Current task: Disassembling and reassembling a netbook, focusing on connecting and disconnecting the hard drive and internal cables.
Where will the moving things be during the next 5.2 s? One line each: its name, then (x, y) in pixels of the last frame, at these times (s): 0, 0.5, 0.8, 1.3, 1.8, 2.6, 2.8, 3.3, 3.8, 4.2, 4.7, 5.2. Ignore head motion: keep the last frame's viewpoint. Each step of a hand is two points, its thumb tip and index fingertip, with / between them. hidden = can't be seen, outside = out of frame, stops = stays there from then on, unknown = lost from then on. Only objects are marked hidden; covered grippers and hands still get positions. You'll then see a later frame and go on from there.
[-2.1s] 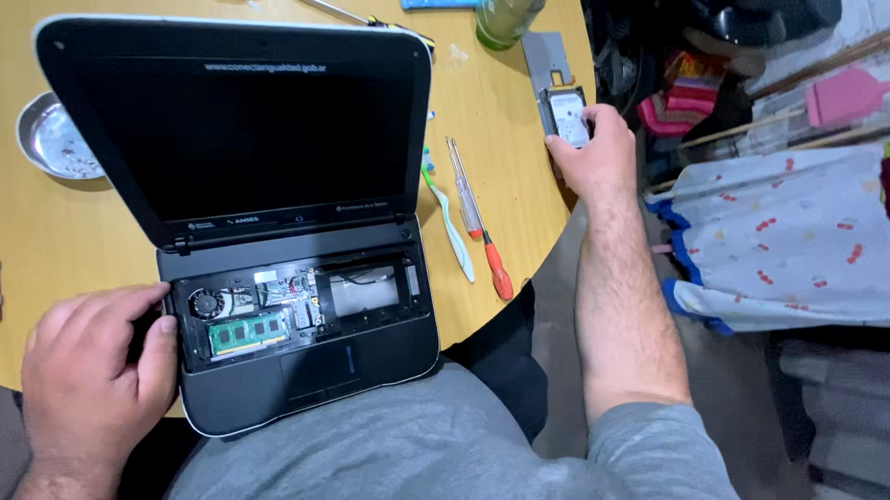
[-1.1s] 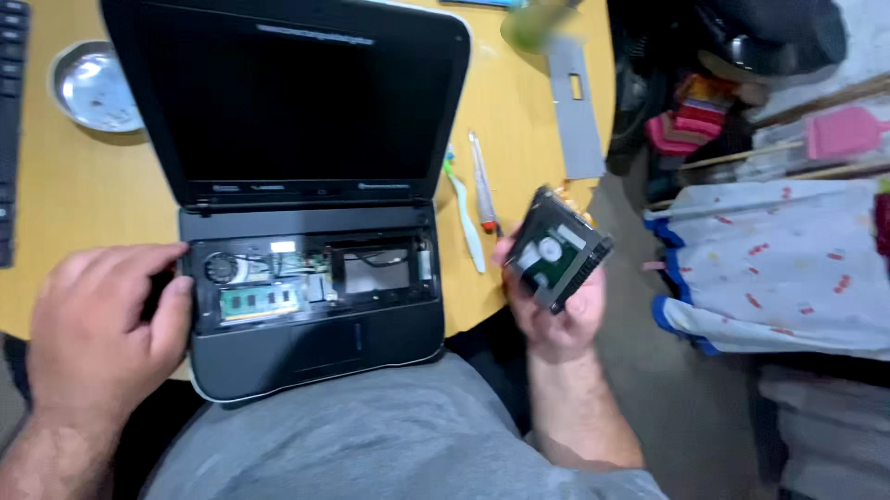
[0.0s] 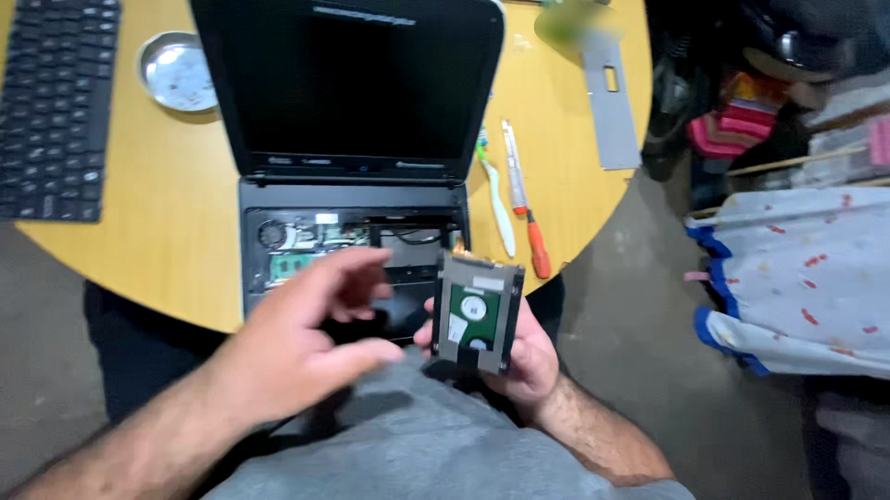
hard drive in black caddy with orange ribbon cable: (476, 312) (439, 346) (423, 273) (405, 248) (410, 252) (418, 251) (415, 250) (416, 251) (406, 250) (394, 250) (389, 251) (387, 252)
left hand: (396, 351)/(389, 254) (361, 312)/(353, 240) (307, 278)/(297, 236) (311, 281)/(307, 252) (317, 283)/(311, 251) (350, 298)/(336, 244) (348, 271)/(331, 239) (340, 251)/(341, 236) (291, 226)/(289, 223) (289, 225)/(284, 223) (285, 227)/(278, 228) (284, 224)/(274, 230)
right hand: (510, 344)/(455, 285) (455, 393)/(448, 324) (432, 308)/(435, 268) (416, 284)/(405, 246) (425, 286)/(414, 246) (432, 283)/(423, 245) (429, 284)/(420, 243) (431, 284)/(420, 243) (427, 285)/(399, 235) (420, 279)/(366, 229) (415, 274)/(359, 226) (413, 273)/(356, 228)

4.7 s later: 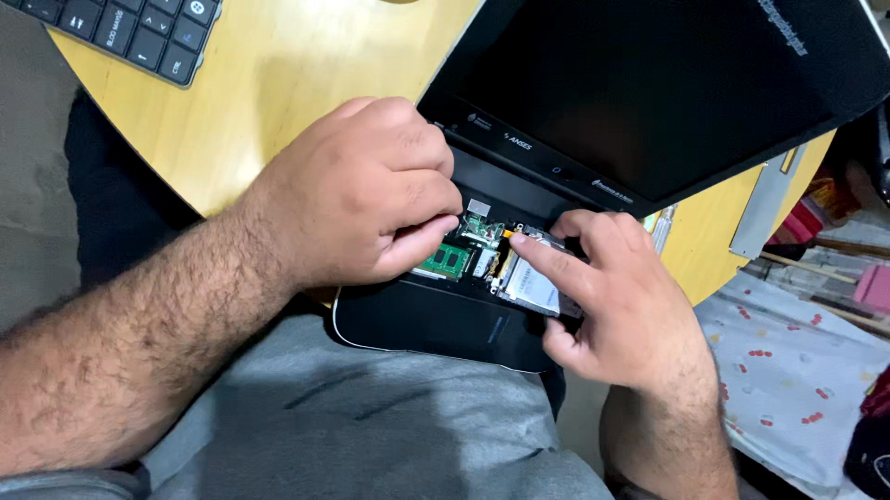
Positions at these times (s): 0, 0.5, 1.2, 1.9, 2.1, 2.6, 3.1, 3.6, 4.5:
left hand: (457, 217)/(446, 213) (455, 212)/(438, 213) (437, 305)/(471, 239) (448, 281)/(443, 230) (449, 276)/(440, 228) (447, 269)/(437, 231) (448, 269)/(435, 232) (444, 270)/(434, 230) (440, 268)/(428, 229)
right hand: (550, 316)/(516, 235) (549, 313)/(513, 237) (554, 324)/(519, 241) (494, 342)/(504, 230) (493, 337)/(507, 231) stops

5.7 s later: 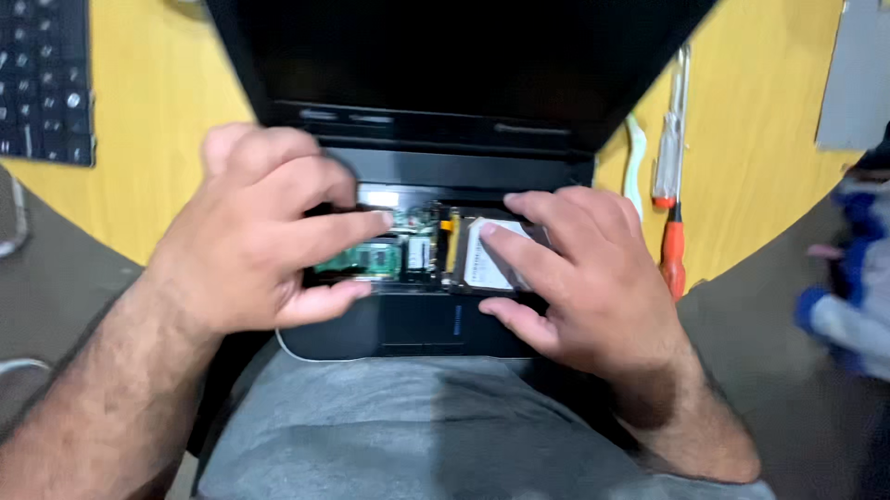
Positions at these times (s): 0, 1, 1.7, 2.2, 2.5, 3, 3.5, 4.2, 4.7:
hard drive in black caddy with orange ribbon cable: (495, 254) (471, 256) (414, 279) (409, 267) (408, 261) stops
left hand: (371, 292)/(379, 223) (411, 301)/(413, 223) (297, 228)/(289, 209) (316, 224)/(281, 213) (301, 210)/(260, 224) (311, 233)/(288, 216) (305, 220)/(277, 216) stops
right hand: (484, 306)/(493, 227) (467, 310)/(448, 230) (415, 234)/(402, 218) (417, 233)/(410, 217) (416, 230)/(411, 211) (420, 233)/(413, 212) (418, 233)/(413, 209) (414, 231)/(410, 205) (415, 236)/(409, 215)

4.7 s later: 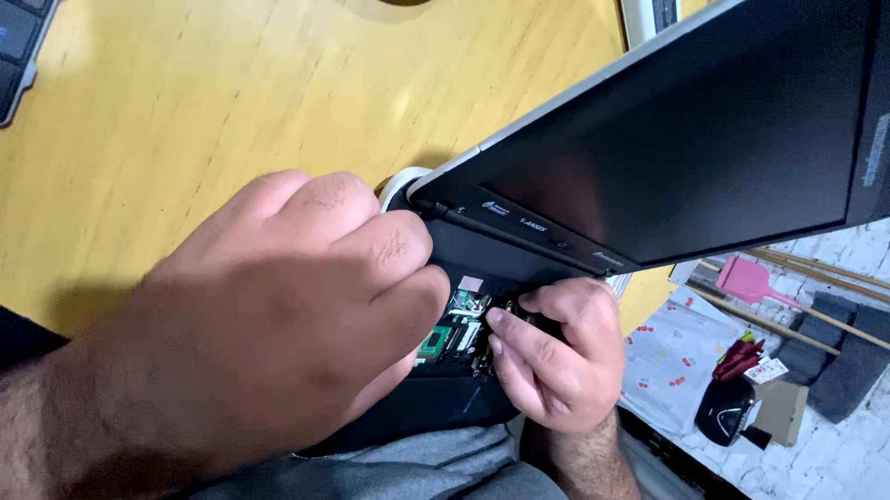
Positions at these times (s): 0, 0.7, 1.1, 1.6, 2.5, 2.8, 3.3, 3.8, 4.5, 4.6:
hard drive in black caddy with orange ribbon cable: (484, 358) (485, 355) (495, 353) (497, 346) (486, 357) (485, 361) (503, 358) (496, 362) (490, 358) (489, 357)
left hand: (426, 319)/(378, 311) (427, 316)/(379, 304) (432, 310)/(378, 301) (426, 313)/(372, 310) (422, 321)/(369, 307) (438, 309)/(393, 299) (410, 424)/(448, 294) (435, 407)/(435, 317) (488, 300)/(427, 342) (490, 302)/(432, 333)
right hand: (499, 340)/(492, 313) (501, 338)/(491, 308) (503, 324)/(514, 313) (497, 320)/(508, 313) (498, 329)/(487, 309) (496, 332)/(498, 310) (506, 327)/(509, 313) (505, 327)/(510, 315) (500, 317)/(503, 308) (500, 311)/(507, 307)

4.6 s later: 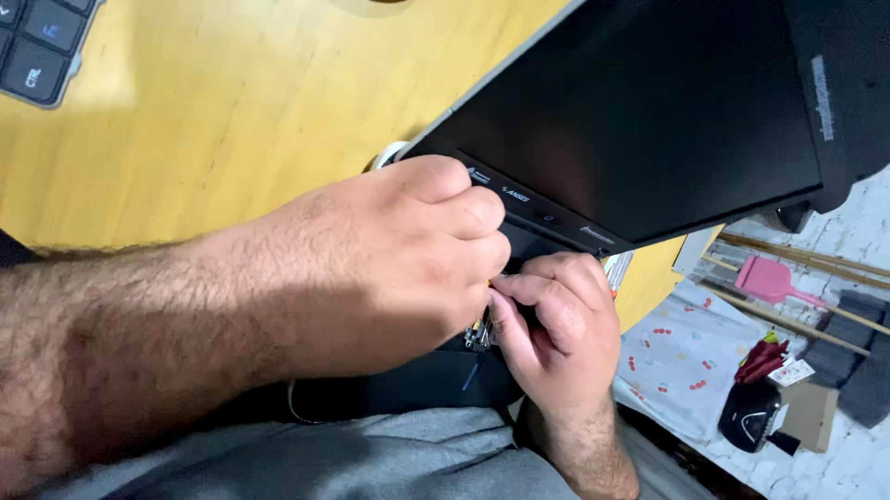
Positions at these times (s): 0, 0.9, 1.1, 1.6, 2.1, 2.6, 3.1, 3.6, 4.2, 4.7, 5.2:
hard drive in black caddy with orange ribbon cable: (484, 331) hidden hidden hidden hidden hidden (512, 317) (517, 317) stops
left hand: (479, 272)/(427, 303) (469, 274)/(427, 294) (468, 274)/(426, 297) (464, 280)/(421, 295) (479, 279)/(427, 300) (476, 277)/(423, 295) (470, 271)/(413, 301) (472, 264)/(417, 296) (463, 256)/(409, 293) (462, 250)/(412, 292) (465, 239)/(416, 286)
right hand: (493, 288)/(500, 284) (480, 285)/(505, 296) (491, 283)/(507, 294) (487, 287)/(499, 293) (490, 304)/(490, 287) (487, 302)/(493, 286) (498, 353)/(523, 292) (508, 350)/(533, 293) (509, 345)/(528, 288) stops

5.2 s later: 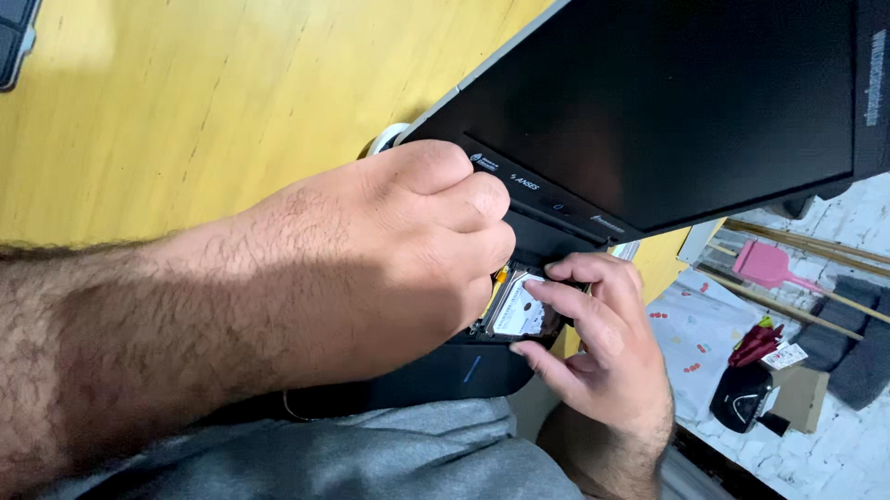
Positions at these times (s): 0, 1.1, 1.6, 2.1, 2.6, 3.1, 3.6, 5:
hard drive in black caddy with orange ribbon cable: (526, 307) (523, 308) (520, 307) (523, 310) (516, 301) (526, 298) (549, 313) (608, 316)
left hand: (475, 237)/(422, 287) (451, 231)/(414, 288) (447, 233)/(417, 290) (461, 255)/(432, 292) (420, 295)/(431, 278) (457, 290)/(452, 285) (477, 316)/(506, 315) (473, 353)/(484, 321)
right hand: (514, 342)/(531, 281) (513, 341)/(540, 290) (512, 348)/(538, 312) (543, 357)/(582, 298) (537, 348)/(571, 306) (535, 346)/(578, 278) (542, 348)/(594, 294) (580, 345)/(638, 303)

